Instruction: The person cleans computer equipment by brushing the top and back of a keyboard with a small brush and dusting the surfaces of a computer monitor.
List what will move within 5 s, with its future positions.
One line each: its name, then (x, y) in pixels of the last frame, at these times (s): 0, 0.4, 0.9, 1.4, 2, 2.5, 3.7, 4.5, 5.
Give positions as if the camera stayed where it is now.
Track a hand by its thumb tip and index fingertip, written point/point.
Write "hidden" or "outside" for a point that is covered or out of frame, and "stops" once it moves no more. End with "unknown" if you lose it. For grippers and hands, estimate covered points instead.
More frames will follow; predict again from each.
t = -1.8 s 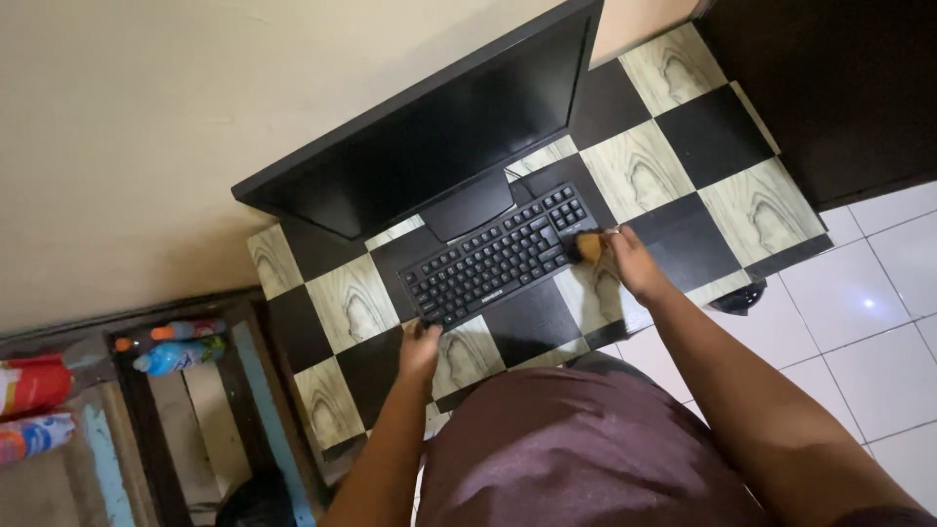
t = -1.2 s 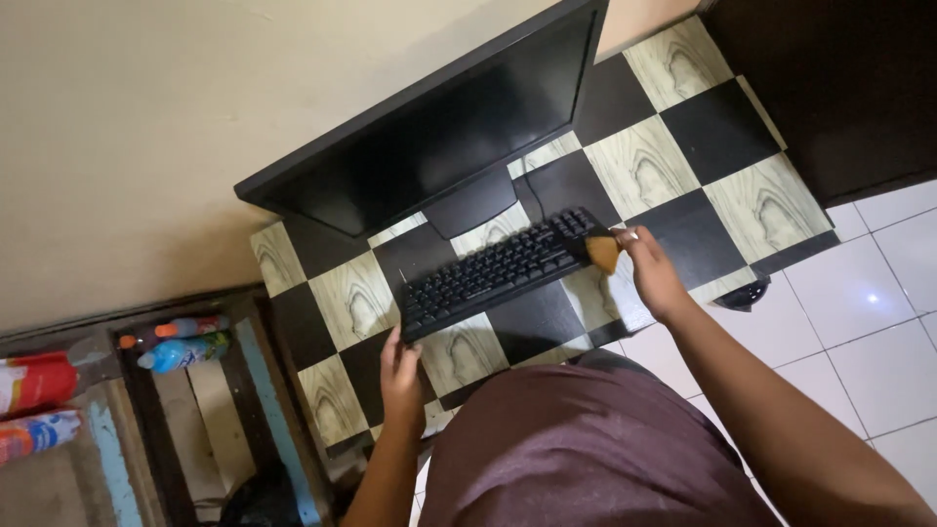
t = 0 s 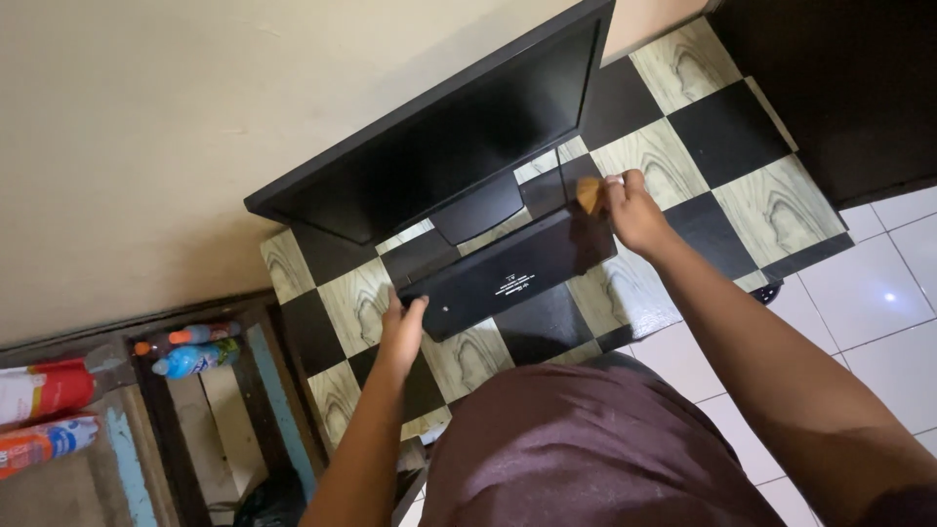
black keyboard: (508, 274) (504, 263) (523, 242) stops
small brush with brown bristles: (594, 193) (574, 198) (589, 227) (601, 213) (576, 200) (557, 198) (471, 273) (464, 266) (451, 268)
left hand: (423, 296)/(411, 281) (430, 297)/(419, 284) (438, 321)/(413, 305) (456, 359)/(432, 330) (459, 362)/(439, 330) (460, 362)/(440, 331) (463, 363)/(444, 330) (459, 369)/(443, 331) (459, 370)/(443, 330)
right hand: (613, 176)/(619, 186) (583, 183)/(598, 186) (587, 240)/(592, 226) (604, 222)/(614, 209) (584, 185)/(592, 177) (554, 198)/(560, 187) (475, 281)/(476, 269) (474, 274)/(472, 258) (447, 258)/(455, 246)

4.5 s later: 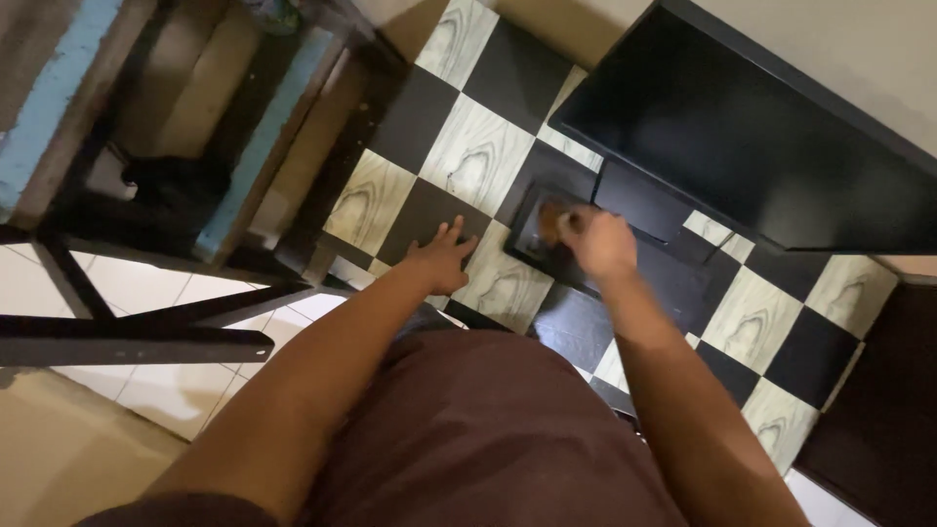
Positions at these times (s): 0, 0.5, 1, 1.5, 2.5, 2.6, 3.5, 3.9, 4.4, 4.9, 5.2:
small brush with brown bristles: (558, 221) (551, 211) (515, 246) (661, 311) (697, 340) (683, 329) (648, 302) (692, 320) (693, 298) (695, 267) (666, 249)
left hand: (459, 282)/(474, 239) (458, 282)/(475, 237) (457, 282)/(472, 237) (456, 276)/(467, 230) (461, 268)/(464, 221) (460, 267)/(464, 220) (525, 269)/(546, 236) (522, 290)/(552, 248) (520, 287)/(545, 246) (516, 287)/(539, 242) (532, 275)/(545, 232)
right hand: (561, 236)/(569, 222) (563, 203)/(573, 200) (524, 263)/(526, 244) (663, 320)/(675, 312) (690, 342)/(692, 343) (682, 339)/(689, 338) (658, 318)/(668, 311) (687, 323)/(694, 324) (708, 304)/(703, 304) (709, 266)/(709, 267) (675, 248)/(678, 245)

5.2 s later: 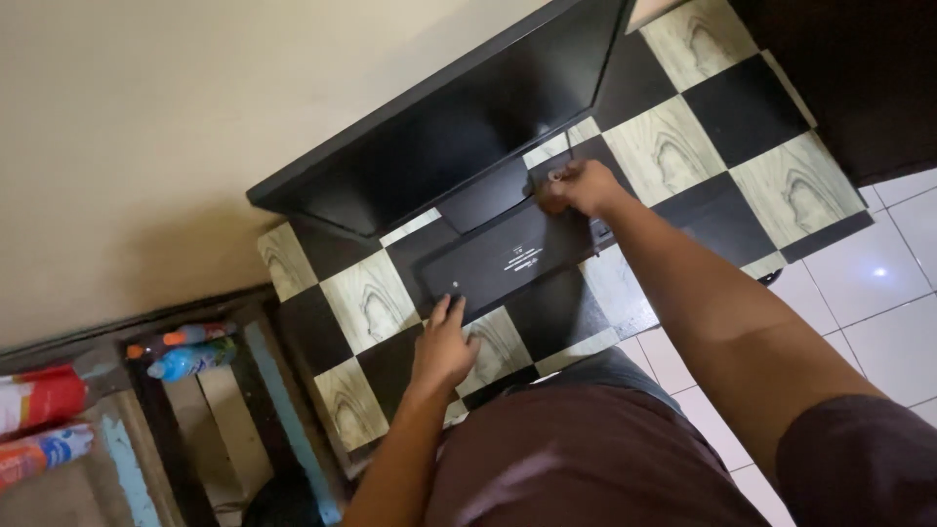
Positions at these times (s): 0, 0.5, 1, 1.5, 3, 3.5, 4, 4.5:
small brush with brown bristles: (553, 192) (500, 206) (453, 235) (512, 278) (606, 188) (570, 226) (534, 234) (513, 243)
left hand: (477, 334)/(457, 298) (413, 348)/(401, 323) (411, 354)/(398, 332) (471, 331)/(458, 307) (458, 349)/(443, 319) (448, 349)/(437, 322) (438, 356)/(426, 331) (429, 368)/(417, 344)
right hand: (554, 187)/(558, 178) (498, 206)/(504, 198) (443, 244)/(450, 233) (528, 295)/(512, 277) (600, 191)/(609, 178) (581, 216)/(584, 206) (534, 236)/(540, 226) (505, 243)/(517, 231)

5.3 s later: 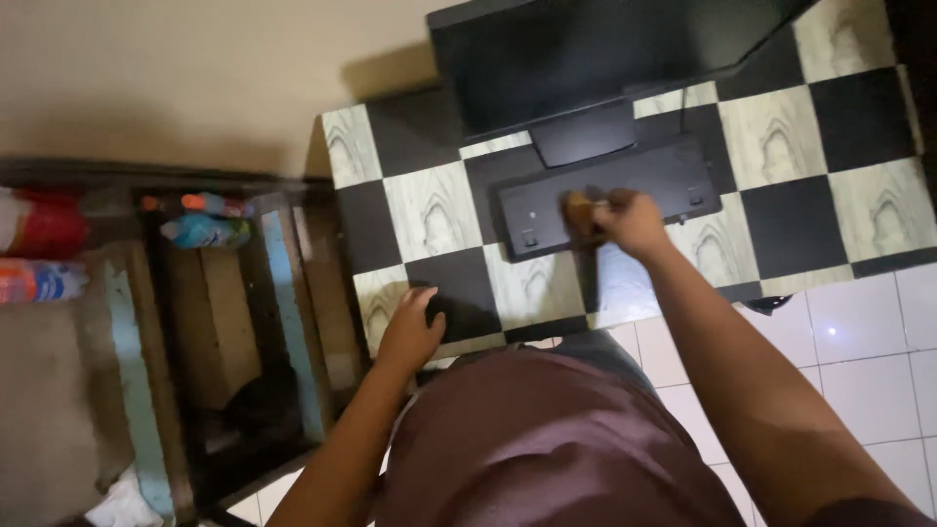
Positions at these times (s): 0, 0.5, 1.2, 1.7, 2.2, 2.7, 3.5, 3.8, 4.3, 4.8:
black keyboard: (606, 199) (606, 199) (606, 199) (596, 208) (616, 207) (612, 226) (597, 234) (593, 235) (610, 237) (610, 237)
small brush with brown bristles: (587, 214) (552, 240) (745, 216) (668, 206) (696, 228) (732, 257) hidden hidden (722, 244) (747, 139)
left hand: (440, 316)/(432, 290) (469, 313)/(461, 285) (481, 252)/(473, 242) (500, 225)/(484, 233) (463, 252)/(463, 246) (489, 262)/(470, 240) (502, 265)/(489, 244) (504, 266)/(491, 245) (494, 279)/(472, 253) (518, 229)/(508, 201)
right hand: (599, 212)/(607, 202) (567, 254)/(568, 242) (756, 184)/(745, 186) (678, 180)/(673, 186) (747, 175)/(718, 195) (721, 227)/(710, 211) (705, 219)/(692, 215) (699, 222)/(690, 217) (733, 206)/(723, 211) (775, 115)/(767, 102)

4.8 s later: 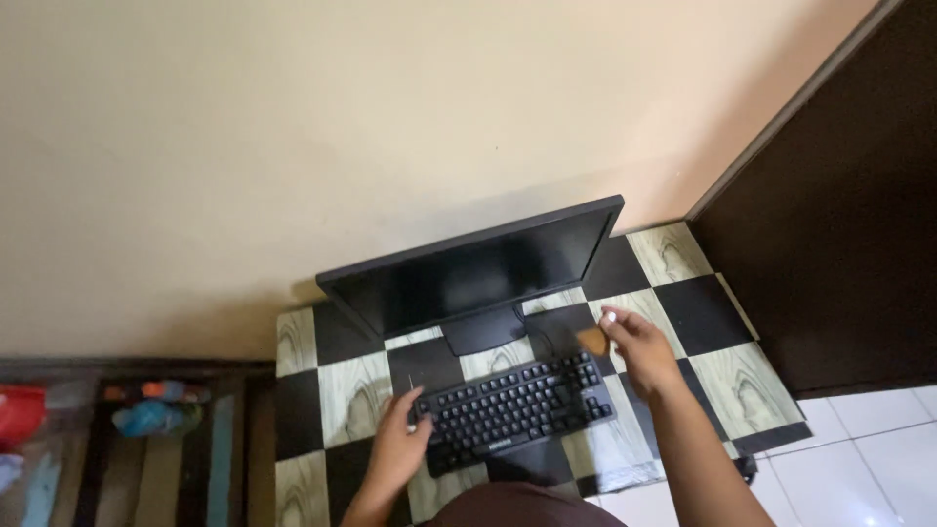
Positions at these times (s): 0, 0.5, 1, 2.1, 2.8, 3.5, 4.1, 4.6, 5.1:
small brush with brown bristles: (596, 337) (629, 207) (572, 232) (610, 209) (491, 238) (354, 286) (590, 252) (571, 262) (599, 252)
left hand: (425, 417)/(417, 391) (438, 311)/(422, 246) (437, 321)/(421, 251) (430, 324)/(419, 250) (336, 344)/(307, 294) (338, 386)/(321, 332) (402, 384)/(396, 336) (413, 384)/(402, 330) (377, 370)/(361, 325)
right hand: (607, 320)/(604, 310) (622, 217)/(638, 212) (592, 225)/(593, 221) (611, 187)/(623, 195) (472, 223)/(491, 229) (355, 283)/(367, 271) (599, 259)/(600, 250) (583, 273)/(591, 262) (589, 264)/(595, 261)

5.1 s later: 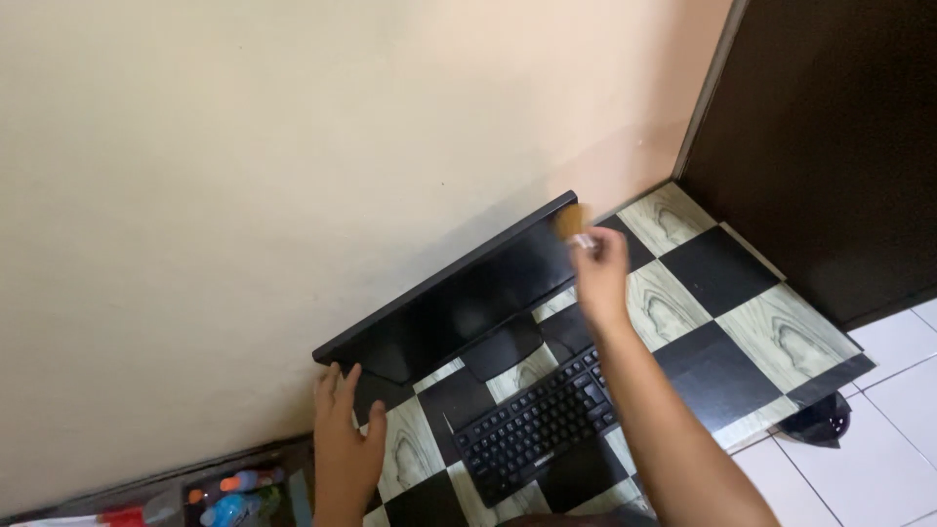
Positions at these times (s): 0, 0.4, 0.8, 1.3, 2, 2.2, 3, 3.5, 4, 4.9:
small brush with brown bristles: (574, 228) (528, 252) (504, 263) (491, 258) (388, 310) (390, 325) (391, 351) (455, 350) (515, 324) (557, 274)
left hand: (377, 404)/(354, 367) (385, 416)/(365, 380) (380, 416)/(357, 379) (366, 416)/(343, 381) (342, 446)/(320, 409) (330, 459)/(309, 426) (314, 479)/(297, 441) (325, 491)/(305, 451) (409, 455)/(392, 415) (461, 452)/(441, 409)
right hand: (567, 243)/(574, 238) (542, 257)/(546, 252) (509, 270)/(518, 263) (492, 271)/(504, 259) (379, 325)/(395, 311) (395, 347)/(399, 332) (393, 367)/(401, 351) (454, 360)/(462, 348) (516, 335)/(524, 323) (569, 287)/(566, 282)

